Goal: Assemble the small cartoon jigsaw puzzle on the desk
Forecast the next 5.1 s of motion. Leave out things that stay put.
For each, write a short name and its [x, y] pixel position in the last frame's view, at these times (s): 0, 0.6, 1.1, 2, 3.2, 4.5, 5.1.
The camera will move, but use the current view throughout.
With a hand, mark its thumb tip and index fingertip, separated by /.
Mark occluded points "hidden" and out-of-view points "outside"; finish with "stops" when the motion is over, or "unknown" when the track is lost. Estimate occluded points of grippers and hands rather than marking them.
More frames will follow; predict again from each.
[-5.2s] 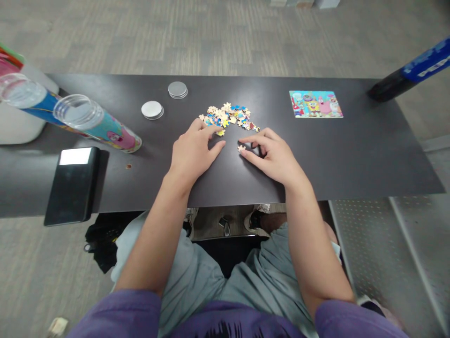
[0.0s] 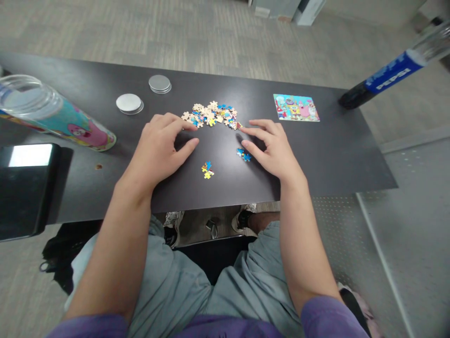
red and white jigsaw piece: [238, 125] [238, 125] [238, 125] [234, 127] [212, 159] [195, 157] [195, 157]
solid blue jigsaw piece: hidden hidden hidden hidden hidden [235, 135] [223, 146]
left hand: [193, 139]/[196, 133] [195, 142]/[198, 137] [196, 143]/[199, 139] [196, 144]/[199, 139] [195, 143]/[199, 139] [194, 149]/[195, 150] [197, 150]/[196, 148]
right hand: [241, 142]/[235, 133] [244, 141]/[240, 132] [240, 145]/[239, 146] [235, 147]/[232, 131] [234, 155]/[215, 151] [241, 138]/[237, 135] [228, 152]/[223, 147]

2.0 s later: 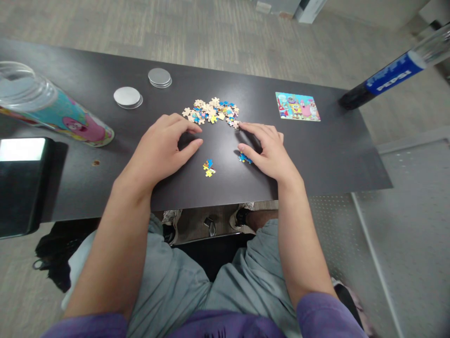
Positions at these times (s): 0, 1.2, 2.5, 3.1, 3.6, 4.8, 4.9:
red and white jigsaw piece: [236, 125] [214, 157] [198, 155] stops
solid blue jigsaw piece: hidden hidden [238, 133] [227, 144] hidden [201, 169] [201, 169]
left hand: [197, 142]/[200, 137] [196, 140]/[200, 136] [195, 146]/[196, 147] [198, 148]/[197, 145] [210, 157]/[207, 141] [203, 151]/[203, 129] [204, 151]/[203, 130]
right hand: [237, 145]/[233, 129] [235, 153]/[216, 148] [243, 136]/[238, 133] [229, 150]/[224, 145] [224, 144]/[220, 129] [235, 150]/[230, 133] [234, 149]/[229, 135]

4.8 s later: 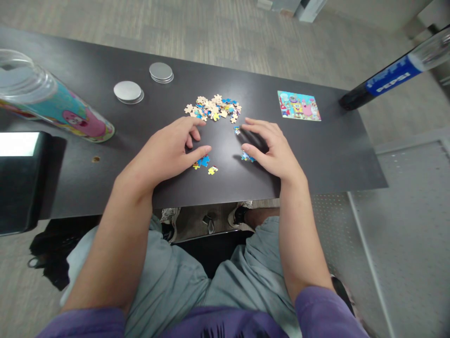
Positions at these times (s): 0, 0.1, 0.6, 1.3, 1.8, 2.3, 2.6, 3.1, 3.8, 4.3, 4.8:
left hand: [206, 149]/[205, 127] [206, 149]/[205, 127] [210, 153]/[209, 138] [214, 153]/[208, 137] [213, 151]/[209, 137] [212, 151]/[209, 137] [212, 151]/[208, 138] [212, 151]/[209, 138] [210, 150]/[209, 138] [210, 147]/[208, 136] [190, 120]/[191, 118]
right hand: [237, 148]/[232, 131] [236, 147]/[231, 133] [228, 140]/[225, 125] [224, 149]/[220, 134] [223, 149]/[223, 124] [217, 152]/[216, 128] [235, 142]/[230, 145] [221, 147]/[221, 128] [230, 145]/[225, 136] [218, 164]/[216, 134] [234, 129]/[226, 114]

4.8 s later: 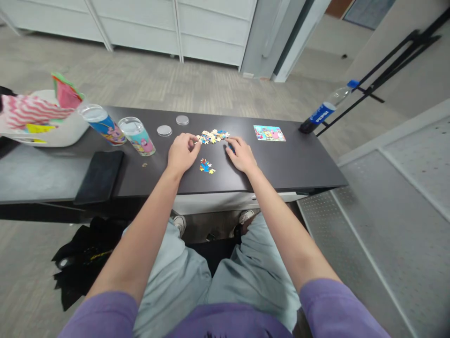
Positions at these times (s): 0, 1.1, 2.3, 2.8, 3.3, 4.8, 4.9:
left hand: [198, 144]/[199, 143] [215, 143]/[214, 129] [214, 155]/[211, 149] [210, 164]/[207, 157] [215, 155]/[210, 150] [207, 136]/[207, 137] [207, 135]/[207, 137]
right hand: [226, 148]/[221, 140] [225, 130]/[223, 128] [226, 125]/[228, 116] [225, 125]/[226, 120] [225, 125]/[226, 121] [220, 139]/[222, 136] [219, 138]/[222, 136]

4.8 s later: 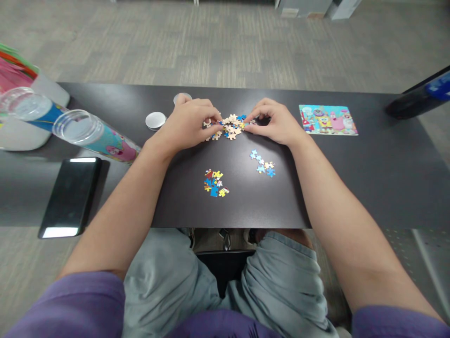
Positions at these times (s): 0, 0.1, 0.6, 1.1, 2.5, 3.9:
left hand: [220, 127]/[220, 128] [220, 126]/[221, 128] [221, 123]/[226, 121] [227, 134]/[234, 126] [233, 128]/[228, 125] [231, 140]/[235, 137]
right hand: [240, 131]/[244, 125] [240, 131]/[244, 125] [238, 133]/[245, 124] [239, 132]/[246, 125] [245, 126]/[255, 114] [245, 136]/[255, 124]

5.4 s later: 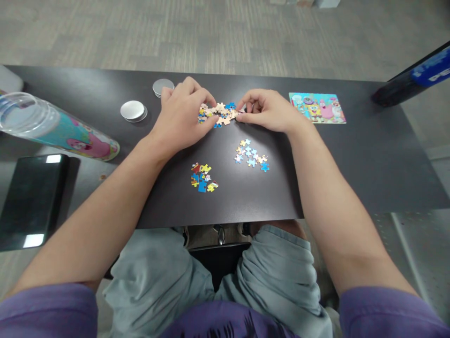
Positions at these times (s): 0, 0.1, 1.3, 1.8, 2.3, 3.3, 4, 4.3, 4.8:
bright blue jigsaw piece: hidden hidden [215, 160] [216, 160] [213, 170] stops
blue and pink jigsaw piece: hidden hidden hidden [227, 141] [216, 163] stops
left hand: [217, 117]/[217, 111] [217, 119]/[217, 113] [215, 124]/[214, 124] [212, 131]/[220, 128] [210, 122]/[211, 116] [214, 125]/[212, 121] [224, 120]/[219, 115] [224, 125]/[219, 117] [221, 123]/[215, 114]
right hand: [230, 126]/[238, 114] [228, 125]/[239, 113] [213, 152]/[205, 104] [218, 123]/[225, 112] [213, 157]/[207, 119] [221, 128]/[228, 98] [213, 129]/[224, 123] [214, 125]/[225, 119] [217, 130]/[225, 121]

